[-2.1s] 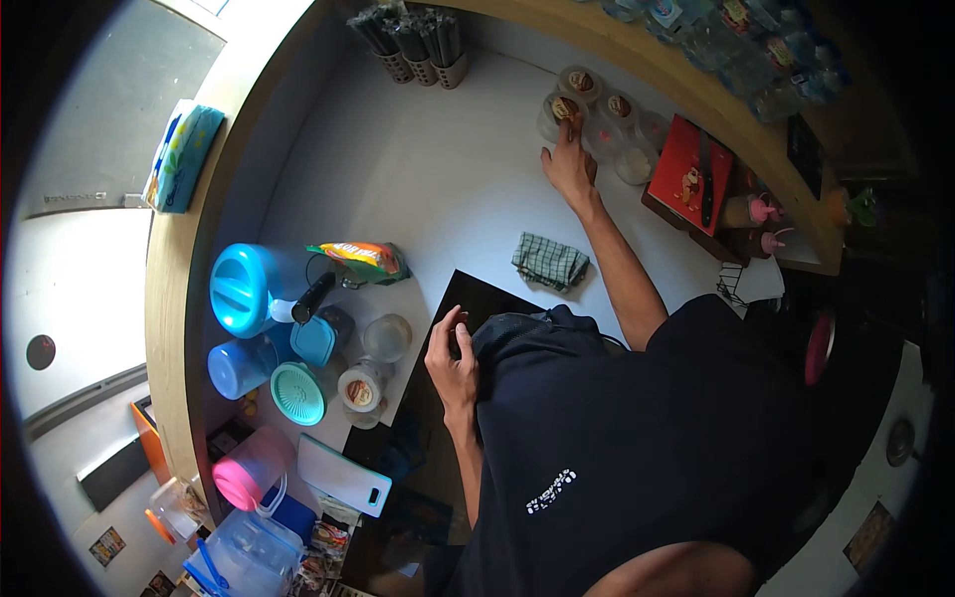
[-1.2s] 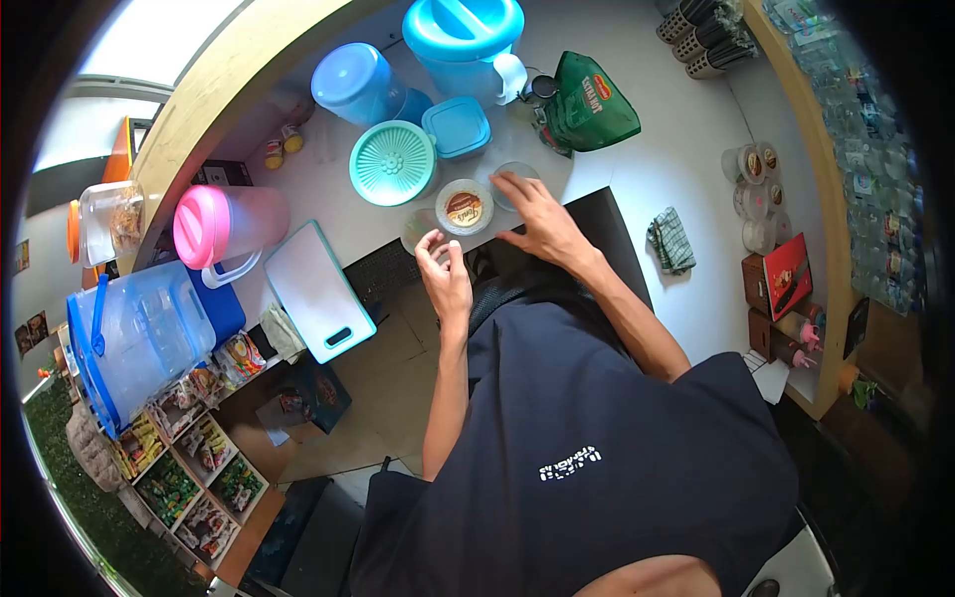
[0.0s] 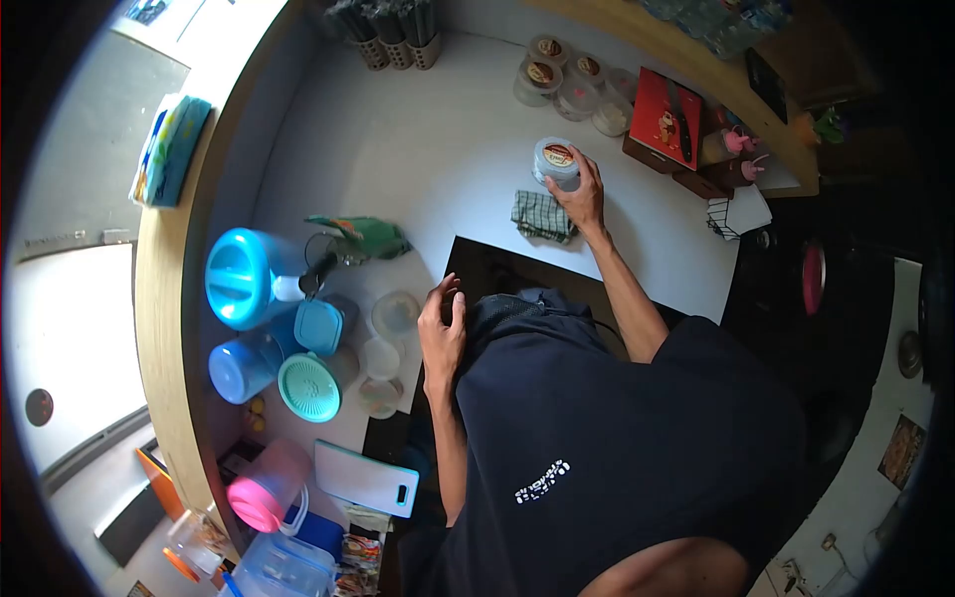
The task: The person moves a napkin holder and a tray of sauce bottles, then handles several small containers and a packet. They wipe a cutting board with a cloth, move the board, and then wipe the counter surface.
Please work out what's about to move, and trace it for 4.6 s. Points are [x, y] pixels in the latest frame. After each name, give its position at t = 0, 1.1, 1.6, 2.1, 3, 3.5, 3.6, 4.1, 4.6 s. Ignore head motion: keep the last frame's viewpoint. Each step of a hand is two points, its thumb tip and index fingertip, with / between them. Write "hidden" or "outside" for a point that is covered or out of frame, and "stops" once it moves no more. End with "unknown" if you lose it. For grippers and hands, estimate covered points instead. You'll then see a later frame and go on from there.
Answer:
small round tub with brown label on lid: [557, 161] [507, 45] stops
small clear tub with dark contents: [395, 315] [395, 315] [395, 315] [395, 315] [398, 312] [472, 175] [480, 144] [479, 81] [493, 69]
left hand: [459, 294]/[453, 277] [447, 275]/[438, 265] [443, 286]/[434, 277] [410, 345]/[399, 336] [406, 356]/[398, 337] [429, 319]/[421, 295] [442, 303]/[435, 278] [458, 264]/[448, 259] [444, 286]/[439, 284]
right hand: [548, 179]/[570, 147] [490, 66]/[495, 61] [480, 59]/[485, 50] [446, 261]/[460, 260] [415, 330]/[375, 305] [473, 197]/[475, 151] [475, 163]/[483, 121] [479, 96]/[479, 74] [481, 92]/[487, 73]

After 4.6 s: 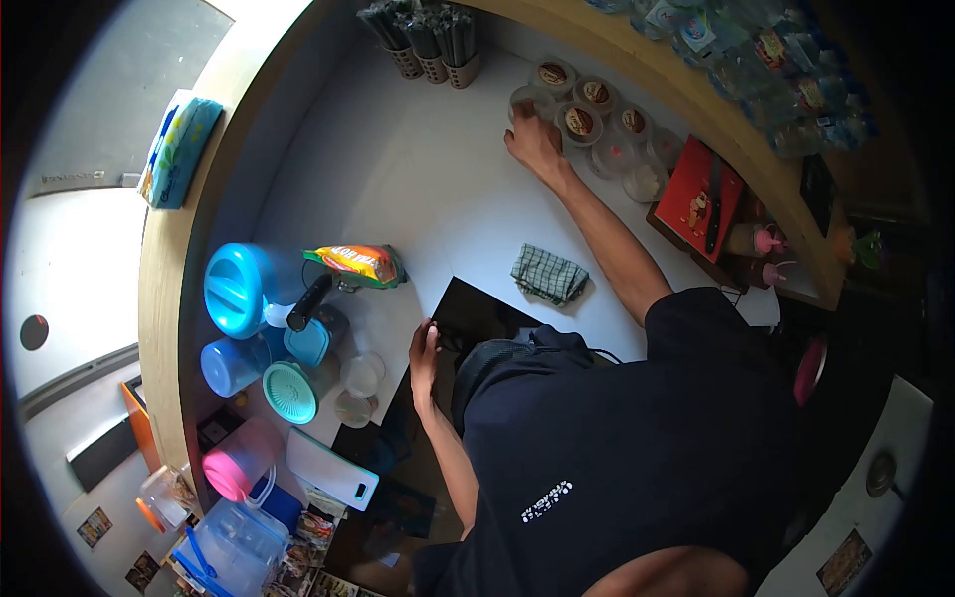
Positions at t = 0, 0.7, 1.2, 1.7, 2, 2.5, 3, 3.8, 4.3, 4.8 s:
small translucent white tub: [363, 373] [363, 373] [365, 369] [520, 285] [585, 234] [590, 217] [594, 190] stops
left hand: [431, 326]/[429, 319] [383, 399]/[382, 391] [379, 407]/[367, 386] [456, 375]/[470, 348] [471, 342]/[482, 321] unknown
right hand: [511, 131]/[522, 110] [428, 357]/[418, 331] [379, 391]/[349, 356] [500, 313]/[546, 276] [568, 251]/[616, 228] [577, 267]/[587, 239] [583, 244]/[593, 208] [411, 378]/[405, 368] [371, 422]/[345, 392] [382, 421]/[379, 381]

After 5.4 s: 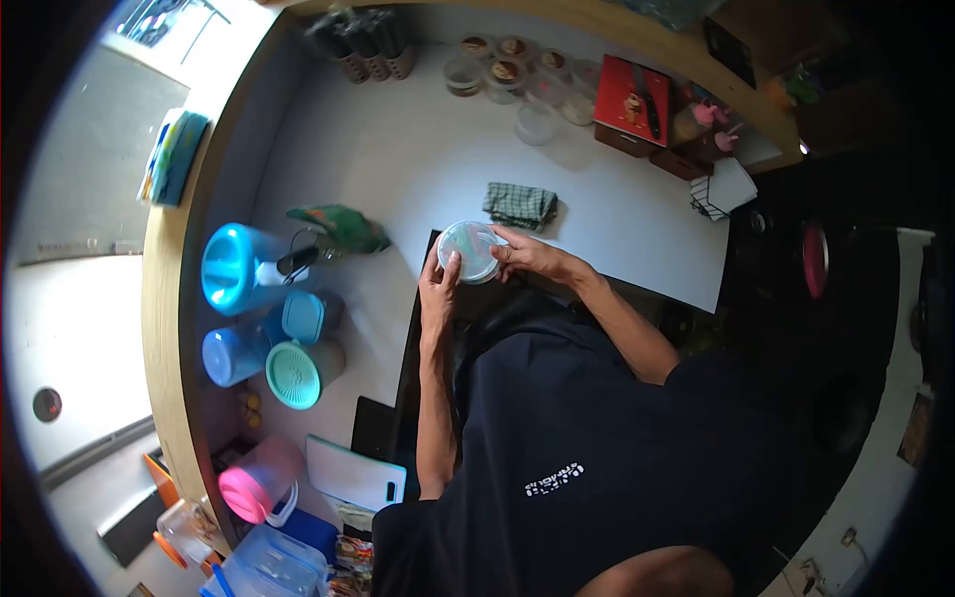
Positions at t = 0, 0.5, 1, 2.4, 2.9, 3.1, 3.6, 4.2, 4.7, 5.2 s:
small clear tub with green contents: [470, 252] [537, 195] [581, 159] [574, 135] stops
green and orange Del Monte sauce pouch: [343, 228] [343, 228] [343, 228] [338, 227] [361, 213] [373, 207] [442, 107] [482, 88] stops
left hand: [456, 253]/[448, 237] [539, 196]/[513, 178] [532, 208]/[518, 192] [364, 207]/[318, 232] [352, 238]/[346, 230] [346, 233]/[349, 221] [404, 91]/[412, 97] [442, 69]/[444, 69] [392, 237]/[398, 237] [333, 264]/[324, 259]
right hand: [492, 248]/[475, 238] [549, 222]/[559, 167] [574, 173]/[595, 142] [522, 183]/[527, 183] [402, 191]/[388, 159] [392, 181]/[376, 169] [478, 94]/[476, 97] [519, 95]/[526, 93] [418, 177]/[420, 172] [332, 250]/[302, 227]

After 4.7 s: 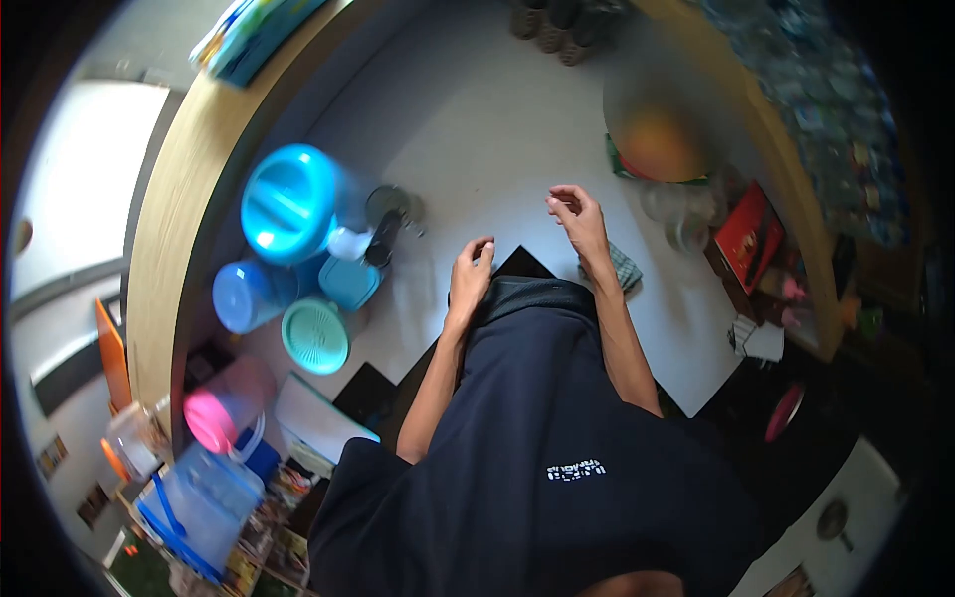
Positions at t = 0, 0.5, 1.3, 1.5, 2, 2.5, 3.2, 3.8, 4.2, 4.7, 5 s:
glass mug holding a black-handled utensil: [391, 210] [389, 210] [530, 226] [618, 250] [711, 299] [719, 279] [709, 272] [700, 268] stops
green checked cloth: [621, 270] [621, 270] [621, 270] [621, 270] [621, 270] [621, 270] [621, 270] [621, 270] [621, 270] [600, 256] [570, 197]
left hand: [489, 243]/[491, 240] [413, 241]/[402, 225] [536, 265]/[500, 218] [612, 288]/[590, 230] [702, 326]/[702, 279] [711, 332]/[707, 287] [629, 284]/[622, 272] [549, 288]/[548, 280] [509, 314]/[506, 303] [465, 348]/[465, 337] [446, 381]/[449, 375]
right hand: [550, 201]/[551, 192] [416, 221]/[393, 178] [521, 250]/[544, 204] [598, 267]/[636, 233] [693, 302]/[718, 290] [699, 280]/[723, 269] [698, 280]/[724, 266] [686, 304]/[684, 308] [634, 290]/[640, 294] [589, 270]/[598, 241] [551, 203]/[564, 174]

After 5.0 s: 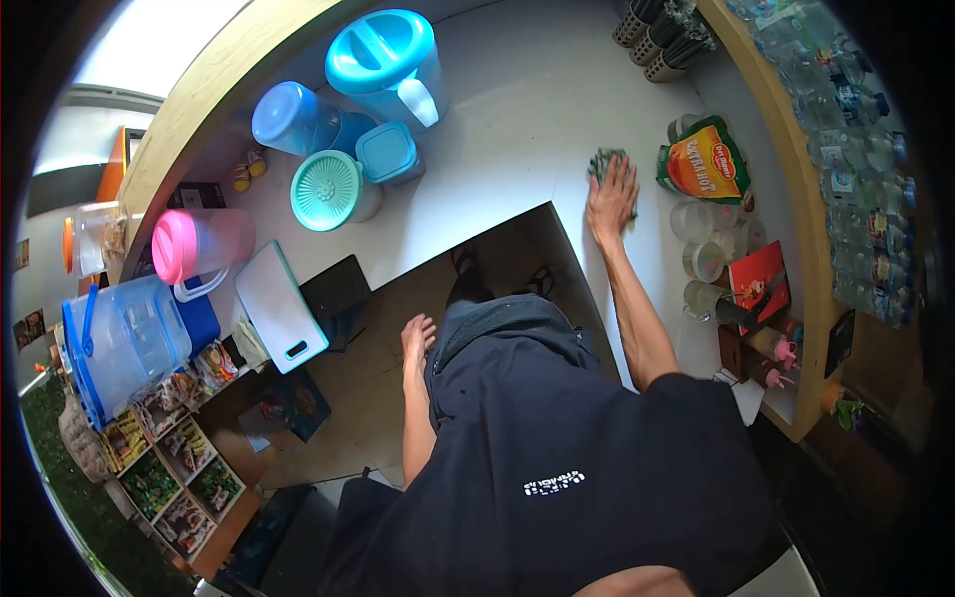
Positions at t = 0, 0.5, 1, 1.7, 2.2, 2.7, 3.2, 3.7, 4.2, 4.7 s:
green checked cloth: [610, 182] [442, 212] [476, 168] [450, 189] stops
square container with blue lid: [388, 154] [388, 154] [388, 154] [389, 151] [460, 193] [643, 262] [684, 263] [673, 229] stops
left hand: [419, 316]/[424, 314] [387, 307]/[392, 310] [357, 302]/[376, 306] [395, 178]/[389, 167] [453, 248]/[433, 202] [617, 291]/[618, 245] [675, 280]/[670, 244] [666, 245]/[657, 211] [627, 242]/[618, 224] [398, 235]/[407, 228]
right hand: [593, 178]/[614, 156] [435, 233]/[418, 203] [457, 180]/[473, 148] [397, 152]/[414, 145] [478, 199]/[491, 178] [647, 282]/[649, 270] [687, 286]/[685, 276] [678, 255]/[680, 246] [664, 257]/[651, 257] [571, 221]/[559, 221]

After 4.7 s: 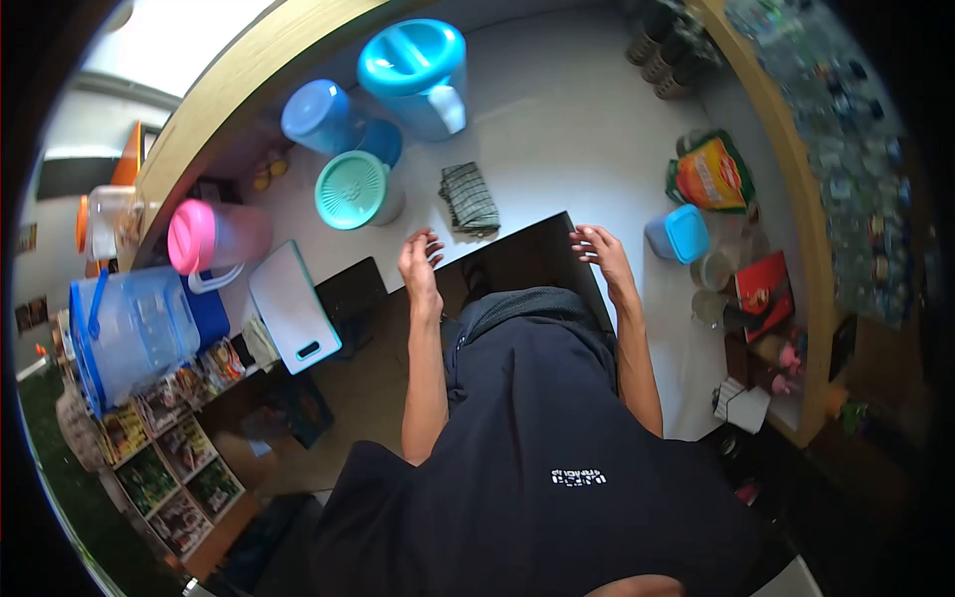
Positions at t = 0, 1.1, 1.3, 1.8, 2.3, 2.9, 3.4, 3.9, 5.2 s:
green checked cloth: [469, 200] [469, 200] [469, 200] [471, 190] [498, 201] [490, 210] [488, 190] [490, 205] [630, 239]
round canister with mint green ribbed lid: [357, 191] [403, 200] [481, 215] [588, 252] [581, 232] [570, 223] [603, 254] [687, 307] [698, 280]
left hand: [421, 236]/[429, 230] [361, 206]/[360, 204] [445, 217]/[441, 213] [507, 206]/[491, 180] [495, 199]/[502, 183] [490, 207]/[505, 184] [472, 186]/[492, 170] [486, 190]/[507, 188] [662, 224]/[663, 205]
right hand: [587, 228]/[576, 229] [431, 192]/[440, 183] [516, 208]/[523, 204] [628, 245]/[622, 253] [640, 235]/[619, 222] [636, 217]/[609, 209] [652, 252]/[640, 258] [707, 330]/[696, 327] [698, 338]/[679, 328]

